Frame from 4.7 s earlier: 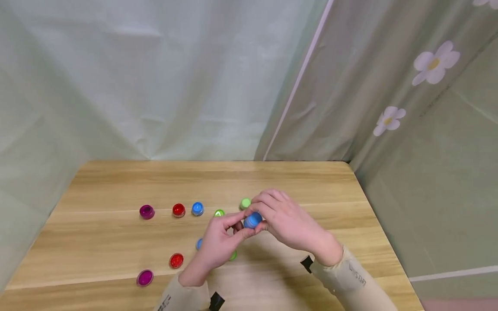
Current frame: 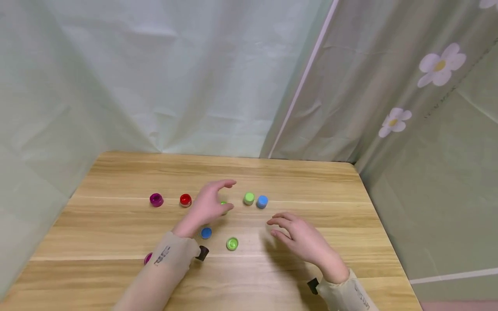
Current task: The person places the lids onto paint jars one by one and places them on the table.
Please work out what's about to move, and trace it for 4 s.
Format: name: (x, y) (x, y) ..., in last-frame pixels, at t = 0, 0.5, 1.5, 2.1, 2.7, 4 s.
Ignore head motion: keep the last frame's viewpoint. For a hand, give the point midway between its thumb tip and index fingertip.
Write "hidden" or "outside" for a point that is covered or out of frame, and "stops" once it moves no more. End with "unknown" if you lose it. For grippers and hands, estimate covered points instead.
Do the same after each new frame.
left hand: (226, 194) (214, 204) (219, 207) stops
right hand: (261, 229) (260, 229) (255, 233) (257, 238) (256, 235) (249, 243)

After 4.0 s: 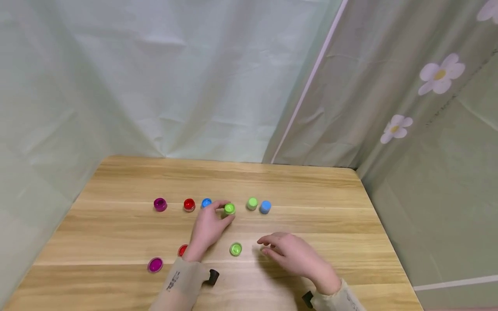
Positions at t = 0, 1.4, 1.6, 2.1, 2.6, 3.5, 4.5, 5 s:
green paint jar: (230, 209) (226, 200) (227, 200) (227, 203) (228, 204) (233, 205) (240, 214) (244, 218)
green jar lid: (236, 249) (236, 249) (236, 249) (236, 249) (238, 251) (256, 214) (244, 211) (248, 215)
left hand: (223, 210) (220, 199) (221, 199) (222, 202) (223, 204) (230, 206) (237, 215) (242, 221)
right hand: (252, 248) (229, 248) (226, 250) (224, 252) (227, 255) (246, 216) (231, 212) (237, 217)

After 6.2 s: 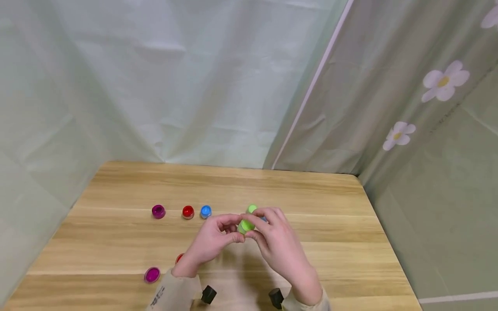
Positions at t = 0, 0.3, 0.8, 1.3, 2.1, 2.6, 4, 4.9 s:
right hand: (235, 227) (236, 226) (234, 225) (240, 228) (242, 214) (242, 220) (239, 220) (233, 229)

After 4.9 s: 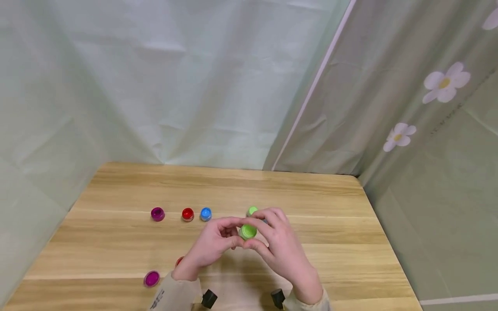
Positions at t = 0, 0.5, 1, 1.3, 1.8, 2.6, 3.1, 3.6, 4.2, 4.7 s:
green paint jar: (246, 232) (245, 230) (248, 228) (248, 228) (239, 217) (242, 213) stops
green jar lid: (249, 231) (248, 228) (249, 227) (249, 226) (239, 215) (242, 211) stops
left hand: (240, 232) (239, 230) (241, 229) (242, 228) (234, 220) (233, 214) (230, 217) (230, 211) stops
right hand: (233, 232) (234, 231) (238, 229) (238, 228) (259, 212) (263, 215) (260, 230) (262, 237) stops

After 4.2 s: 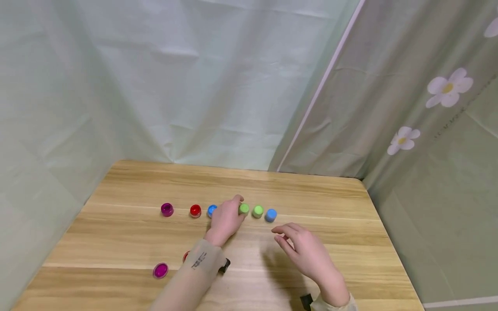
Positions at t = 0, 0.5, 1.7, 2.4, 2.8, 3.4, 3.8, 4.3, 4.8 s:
open blue paint jar: (212, 211) (212, 211) (212, 211) (213, 210) (213, 211) (214, 213) (214, 213) (215, 208) (205, 194)
left hand: (235, 208) (236, 207) (209, 204) (208, 209) (209, 208) (206, 210) (207, 213) (209, 208) (200, 196)
right hand: (265, 236) (266, 237) (260, 238) (249, 242) (250, 242) (250, 242) (250, 242) (248, 244) (241, 241)

